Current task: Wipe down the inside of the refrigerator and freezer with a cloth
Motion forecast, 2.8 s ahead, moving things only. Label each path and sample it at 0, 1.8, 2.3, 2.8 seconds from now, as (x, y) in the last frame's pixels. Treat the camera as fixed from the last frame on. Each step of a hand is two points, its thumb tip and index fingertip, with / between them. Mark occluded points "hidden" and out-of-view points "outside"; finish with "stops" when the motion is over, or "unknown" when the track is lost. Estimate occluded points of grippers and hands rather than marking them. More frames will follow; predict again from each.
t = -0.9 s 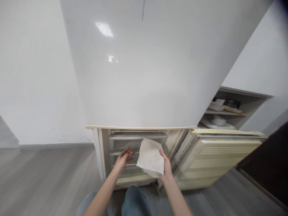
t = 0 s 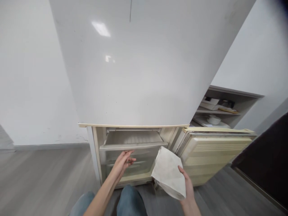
white cleaning cloth: (170, 173) hidden (124, 156) (150, 150)
translucent plastic freezer drawer: (134, 148) (131, 156) stops
left hand: (131, 152)/(133, 151) (103, 185)/(106, 167) stops

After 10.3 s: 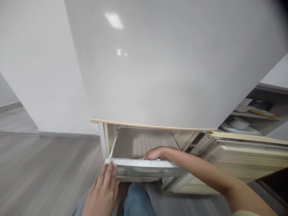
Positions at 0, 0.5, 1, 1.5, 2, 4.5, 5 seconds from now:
white cleaning cloth: (149, 159) (136, 156) (172, 148) (211, 199) (176, 168) (138, 145) (130, 152)
translucent plastic freezer drawer: (144, 158) (143, 159) (146, 159) (143, 158) (144, 154) (144, 140) (144, 140)
left hand: (114, 181)/(117, 165) (114, 180)/(116, 165) (115, 183)/(118, 166) (117, 193)/(115, 174) (118, 177)/(118, 161) unknown
right hand: (141, 162)/(140, 167) (138, 156)/(138, 159) (181, 143)/(177, 146) (205, 205)/(209, 203) (171, 173)/(179, 164) (130, 152)/(130, 142) (127, 162)/(124, 153)

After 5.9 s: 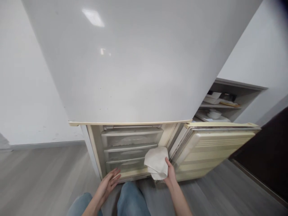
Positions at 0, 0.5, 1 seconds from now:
white cleaning cloth: (157, 163) (158, 172) (158, 175)
left hand: (114, 171)/(117, 169) (124, 154)/(125, 153) (125, 154)/(127, 152)
right hand: (164, 157)/(159, 156) (166, 167)/(162, 165) (165, 170)/(161, 167)

